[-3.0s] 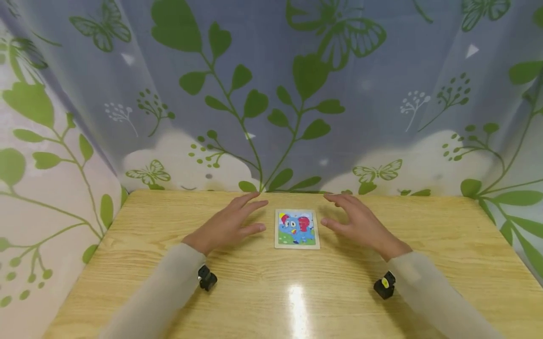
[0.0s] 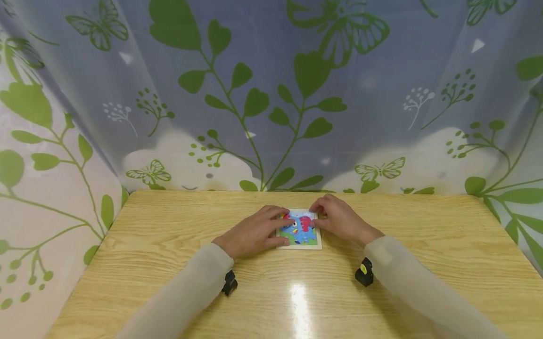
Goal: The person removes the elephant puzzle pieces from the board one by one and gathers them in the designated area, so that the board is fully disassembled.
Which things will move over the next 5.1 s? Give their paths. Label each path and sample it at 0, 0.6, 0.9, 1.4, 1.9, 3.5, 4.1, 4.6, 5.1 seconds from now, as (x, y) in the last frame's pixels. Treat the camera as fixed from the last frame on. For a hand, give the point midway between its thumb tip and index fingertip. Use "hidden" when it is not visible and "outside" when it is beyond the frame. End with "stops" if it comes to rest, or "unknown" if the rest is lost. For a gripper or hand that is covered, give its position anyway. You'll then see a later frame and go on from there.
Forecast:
white and red corner puzzle piece: (309, 217) (309, 216) (309, 216) (309, 215) (319, 212) (342, 216) (340, 216) hidden hidden
right hand: (309, 216) (310, 214) (310, 213) (311, 211) (321, 208) (341, 211) (340, 210) (331, 211) (316, 217)

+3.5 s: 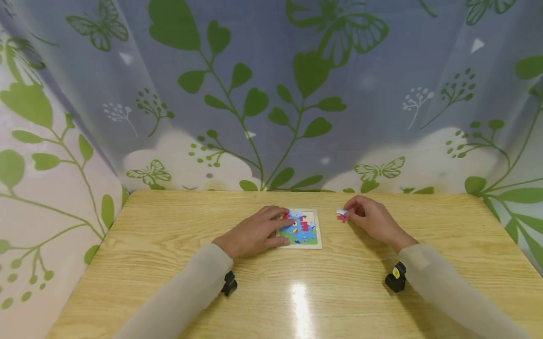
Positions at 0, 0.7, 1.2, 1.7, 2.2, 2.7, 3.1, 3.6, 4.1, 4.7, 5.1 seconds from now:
red and blue edge puzzle piece: (309, 227) (309, 227) (309, 227) (309, 227) (309, 227) (309, 227) (309, 225) (309, 225) (309, 224) (315, 219) (323, 219)
right hand: (341, 211) (340, 210) (331, 211) (316, 217) (308, 223) (308, 225) (309, 224) (310, 224) (310, 221) (317, 216) (324, 215)

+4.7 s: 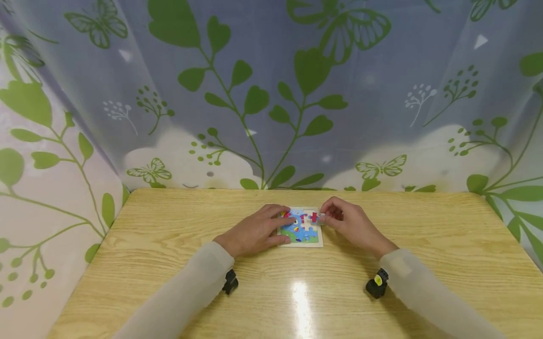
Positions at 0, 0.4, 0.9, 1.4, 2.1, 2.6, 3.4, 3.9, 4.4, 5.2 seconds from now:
red and blue edge puzzle piece: (316, 218) (324, 218) (339, 214) (353, 214) (361, 215) stops
right hand: (318, 215) (325, 213) (339, 210) (352, 207) (360, 207) (359, 208) (341, 213) (340, 213) (330, 212) (310, 229)

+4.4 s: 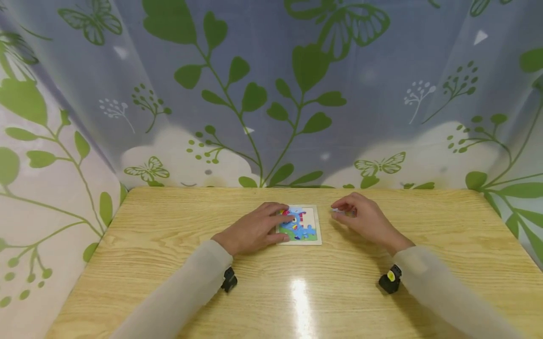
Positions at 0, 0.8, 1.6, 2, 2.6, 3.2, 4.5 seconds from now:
blue and green corner puzzle piece: (311, 234) (311, 234) (310, 230) (310, 230) (327, 216) (360, 209) (378, 212)
right hand: (329, 210) (309, 227) (309, 228) (308, 228) (325, 215) (357, 203) (375, 209)

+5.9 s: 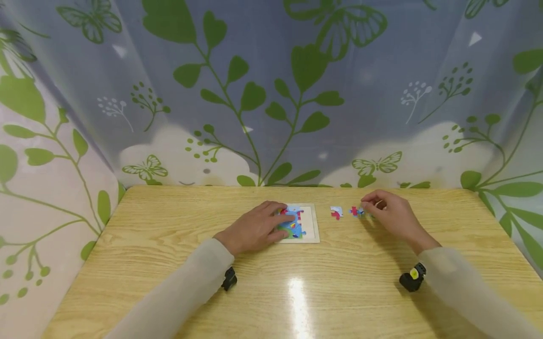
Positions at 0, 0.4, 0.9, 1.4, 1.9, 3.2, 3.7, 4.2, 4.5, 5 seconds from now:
right hand: (357, 202) (332, 203) (306, 209) (301, 210) (301, 210) (301, 209) (299, 207) (299, 208) (299, 207) (304, 204)

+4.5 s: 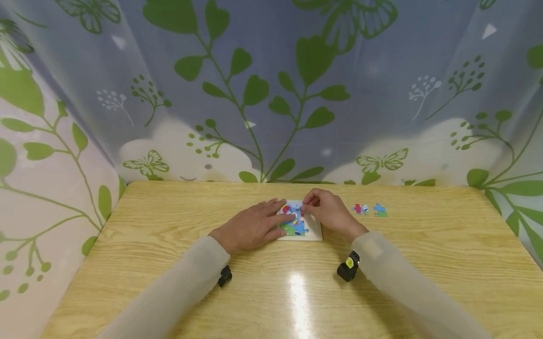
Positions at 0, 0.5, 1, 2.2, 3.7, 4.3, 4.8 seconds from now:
light blue edge puzzle piece with red tab: (296, 206) (302, 202) (326, 209) (341, 225) hidden hidden hidden
right hand: (302, 204) (306, 201) (330, 208) (345, 225) (312, 213) (298, 216) (298, 216)

